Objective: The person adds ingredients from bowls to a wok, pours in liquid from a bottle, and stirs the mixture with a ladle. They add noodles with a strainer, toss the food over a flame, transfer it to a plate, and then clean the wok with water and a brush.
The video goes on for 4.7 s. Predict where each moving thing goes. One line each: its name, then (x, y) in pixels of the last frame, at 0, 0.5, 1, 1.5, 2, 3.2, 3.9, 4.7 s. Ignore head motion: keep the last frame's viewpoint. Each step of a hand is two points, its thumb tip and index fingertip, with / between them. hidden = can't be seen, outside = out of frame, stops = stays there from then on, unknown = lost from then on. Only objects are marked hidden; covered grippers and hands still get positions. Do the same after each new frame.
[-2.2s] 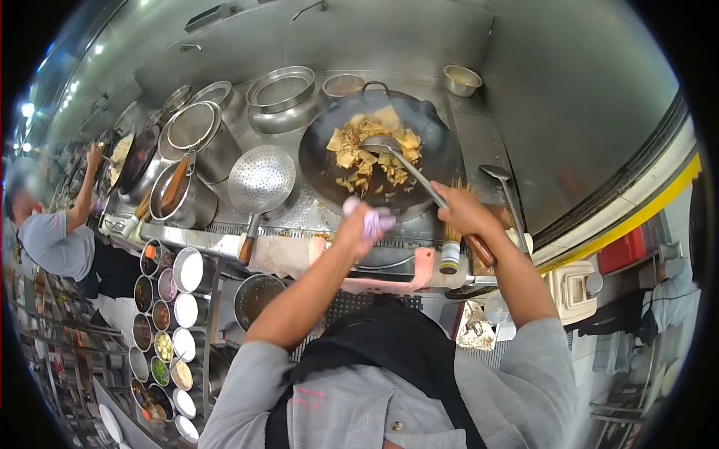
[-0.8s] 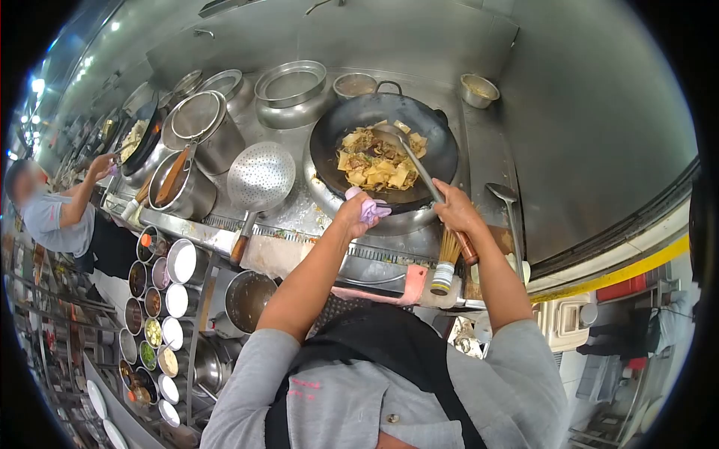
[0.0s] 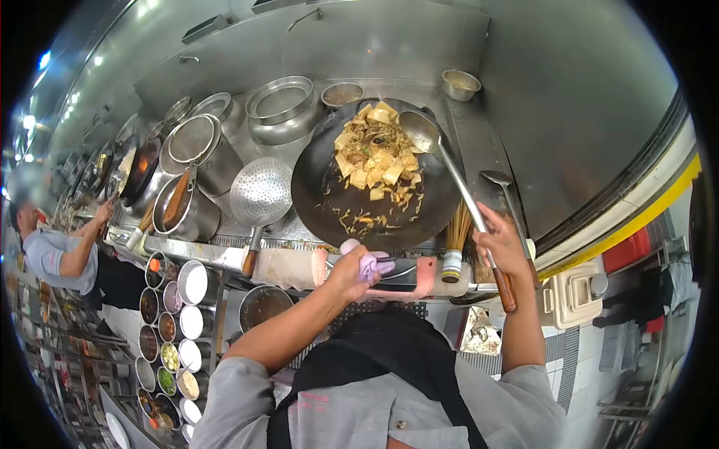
black wok: (376, 175) (372, 173) (373, 171) (378, 152) (378, 151) (379, 152) (377, 164) (372, 159)
steel ladle with wooden handle: (461, 187) (465, 189) (460, 182) (424, 179) (401, 174) (441, 180) (420, 211) (454, 197)
light purple cloth: (366, 264) (367, 249) (367, 255) (370, 206) (370, 206) (372, 207) (372, 215) (367, 218)
stir-fried flat noodles: (376, 150) (372, 156) (372, 148) (372, 158) (371, 156) (377, 160) (380, 171) (368, 167)
left hand: (366, 236)/(372, 233) (361, 227)/(371, 227) (365, 230)/(371, 226) (366, 192)/(373, 196) (368, 195)/(375, 197) (371, 189)/(381, 195) (365, 205)/(380, 209) (362, 206)/(369, 205)
right hand: (476, 237)/(476, 204) (471, 246)/(476, 208) (471, 231)/(472, 198) (435, 202)/(434, 180) (415, 192)/(406, 166) (459, 210)/(453, 183) (444, 234)/(430, 206) (470, 229)/(461, 201)

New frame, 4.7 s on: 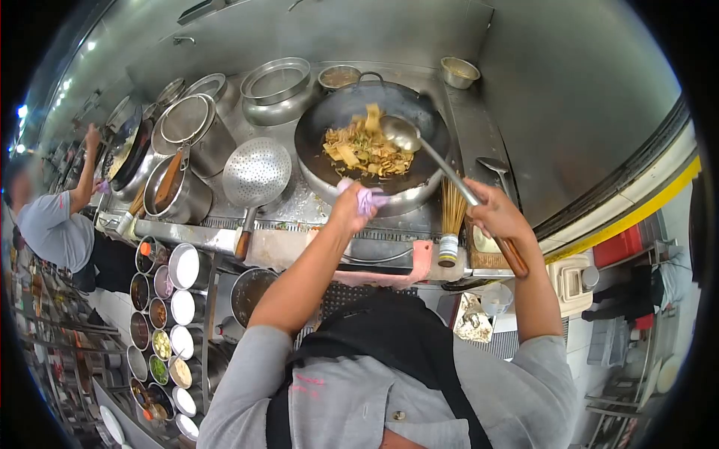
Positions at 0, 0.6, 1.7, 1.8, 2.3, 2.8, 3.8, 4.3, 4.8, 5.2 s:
steel ladle with wooden handle: (455, 180) (427, 143) (425, 161) (436, 157) (454, 165) (452, 165) (413, 137) (412, 150) (426, 147) (408, 161)
stir-fried flat noodles: (367, 147) (370, 139) (369, 143) (370, 145) (378, 136) (372, 140) stops
right hand: (471, 212)/(462, 184) (429, 161)/(430, 142) (439, 182)/(431, 155) (450, 185)/(444, 157) (467, 205)/(465, 174) (464, 206)/(464, 173) (419, 157)/(418, 138) (436, 174)/(422, 151) (439, 172)/(432, 149) (424, 187)/(417, 164)

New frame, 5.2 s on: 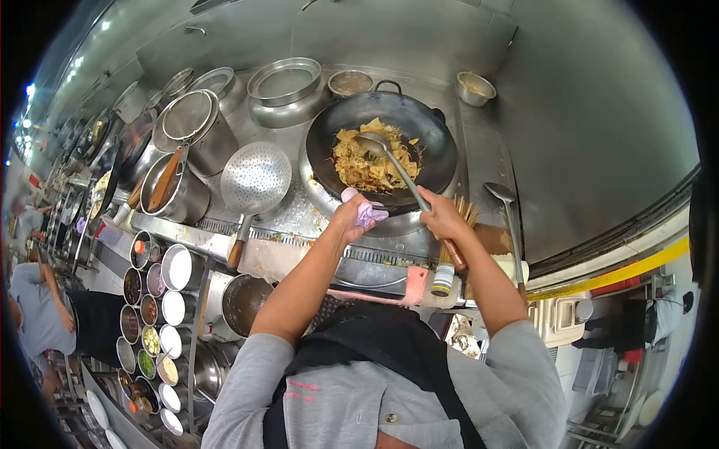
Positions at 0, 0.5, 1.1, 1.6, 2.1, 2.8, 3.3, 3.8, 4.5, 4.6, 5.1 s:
black wok: (382, 149) (379, 153) (366, 171) (369, 169) (381, 168) (380, 181) (381, 179) (380, 169) (377, 188) stops
steel ladle with wooden handle: (412, 187) (428, 227) (462, 233) (463, 246) (459, 238) (489, 242) (483, 237) (440, 234) (414, 252) (413, 250) (417, 255)
light purple cloth: (365, 211) (367, 210) (352, 238) (351, 215) (354, 222) (354, 225) (353, 225) (344, 266) (335, 273) stops
stir-fried flat noodles: (375, 157) (374, 168) (369, 167) (367, 176) (375, 182) (378, 177) (380, 180) (377, 148) (372, 191) stops
left hand: (364, 197)/(375, 201) (362, 198)/(374, 202) (349, 209)/(369, 220) (346, 203)/(358, 210) (349, 212)/(366, 220) (352, 208)/(369, 216) (350, 213)/(365, 219) (348, 257)/(344, 239) (339, 252)/(344, 254) (341, 250)/(343, 251) (343, 264)/(350, 263)
right hand: (425, 218)/(421, 191) (454, 256)/(439, 223) (466, 278)/(471, 237) (457, 297)/(472, 258) (455, 288)/(463, 256) (488, 297)/(494, 262) (482, 277)/(486, 245) (435, 268)/(443, 244) (418, 311)/(412, 308) (417, 315)/(413, 309) (438, 304)/(427, 306)

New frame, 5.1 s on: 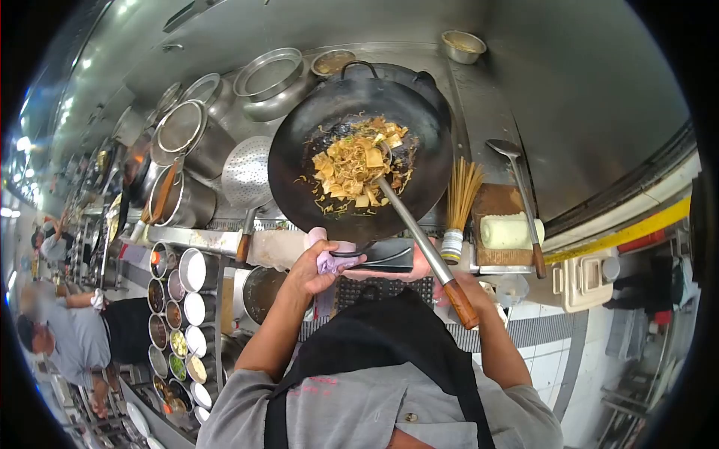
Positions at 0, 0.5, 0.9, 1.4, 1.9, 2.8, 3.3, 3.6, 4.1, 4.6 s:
black wok: (359, 161) (347, 159) (426, 263) (469, 434) outside outside outside hidden hidden hidden
steel ladle with wooden handle: (412, 224) (400, 224) (462, 375) outside outside outside outside outside outside outside
light purple cloth: (329, 256) (301, 237) (320, 302) (396, 377) outside outside outside outside stops
stir-fried flat noodles: (356, 164) (354, 157) (441, 236) (477, 422) outside outside outside outside outside outside
left hand: (335, 243)/(344, 241) (306, 227)/(310, 227) (324, 301)/(337, 291) (410, 387)/(411, 384) outside outside outside outside outside outside
right hand: (445, 274)/(435, 277) (403, 254)/(398, 239) (442, 403)/(449, 382) outside outside outside outside outside outside outside

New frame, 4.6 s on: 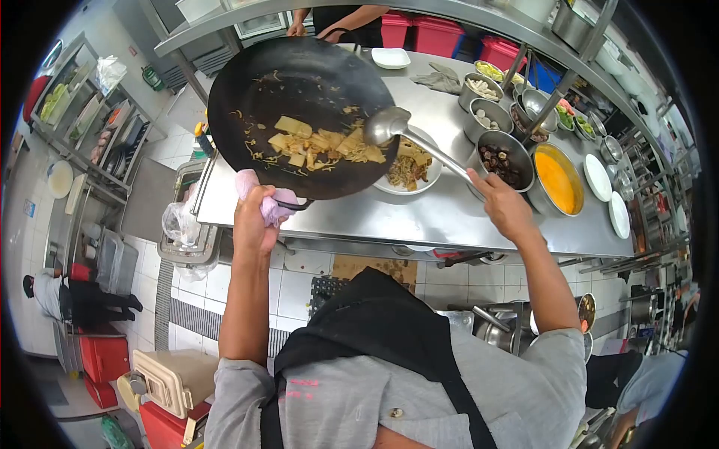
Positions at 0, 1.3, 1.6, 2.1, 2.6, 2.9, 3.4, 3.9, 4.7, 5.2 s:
black wok: (303, 119) (303, 114) (305, 116) (310, 114) (297, 110) (296, 111) (292, 114) (283, 119) (270, 132) (235, 205)
steel ladle with wooden handle: (453, 165) (390, 147) (398, 172) (409, 171) (441, 168) (398, 185) (402, 138) (471, 161) (458, 168) (431, 192)
light purple cloth: (272, 203) (280, 197) (279, 201) (279, 198) (277, 192) (276, 195) (273, 202) (274, 199) (268, 216) (229, 317)
stir-fried flat noodles: (331, 145) (403, 163) stops
left hand: (268, 187)/(267, 188) (277, 180)/(276, 178) (276, 186)/(273, 178) (276, 180)/(275, 177) (276, 175)/(273, 173) (270, 179)/(269, 178) (267, 185)/(267, 185) (270, 182)/(268, 180) (260, 201)/(258, 198) (212, 303)/(212, 303)
right hand: (493, 200)/(472, 171) (436, 196)/(417, 158) (447, 211)/(425, 179) (452, 209)/(431, 178) (485, 215)/(466, 184) (449, 223)/(427, 195) (442, 179)/(426, 148) (510, 206)/(493, 173) (510, 198)/(485, 173) (450, 252)/(450, 224)

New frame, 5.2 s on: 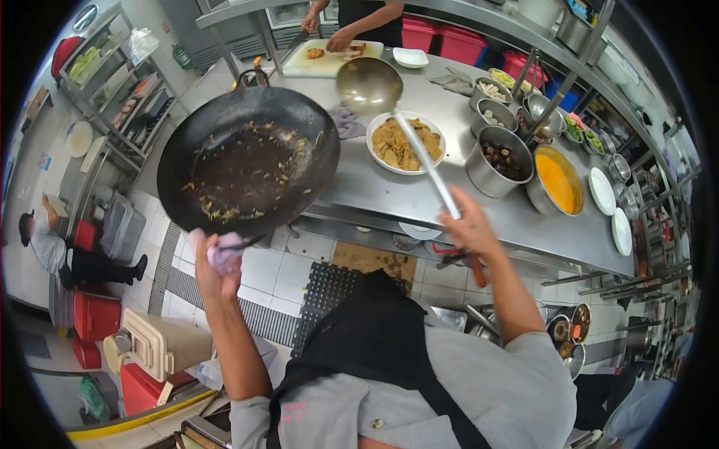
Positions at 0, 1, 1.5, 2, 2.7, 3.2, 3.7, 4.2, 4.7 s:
black wok: (248, 163) (220, 441) outside outside stops
steel ladle with wooden handle: (426, 161) (182, 315) (192, 411) (195, 442) outside outside outside outside outside
light purple cloth: (222, 251) outside outside outside outside outside stops
left hand: (210, 234)/(210, 236) outside outside outside outside outside stops
right hand: (440, 218)/(442, 193) (223, 317)/(220, 315) (222, 397)/(218, 396) (219, 425)/(214, 423) outside outside outside outside outside

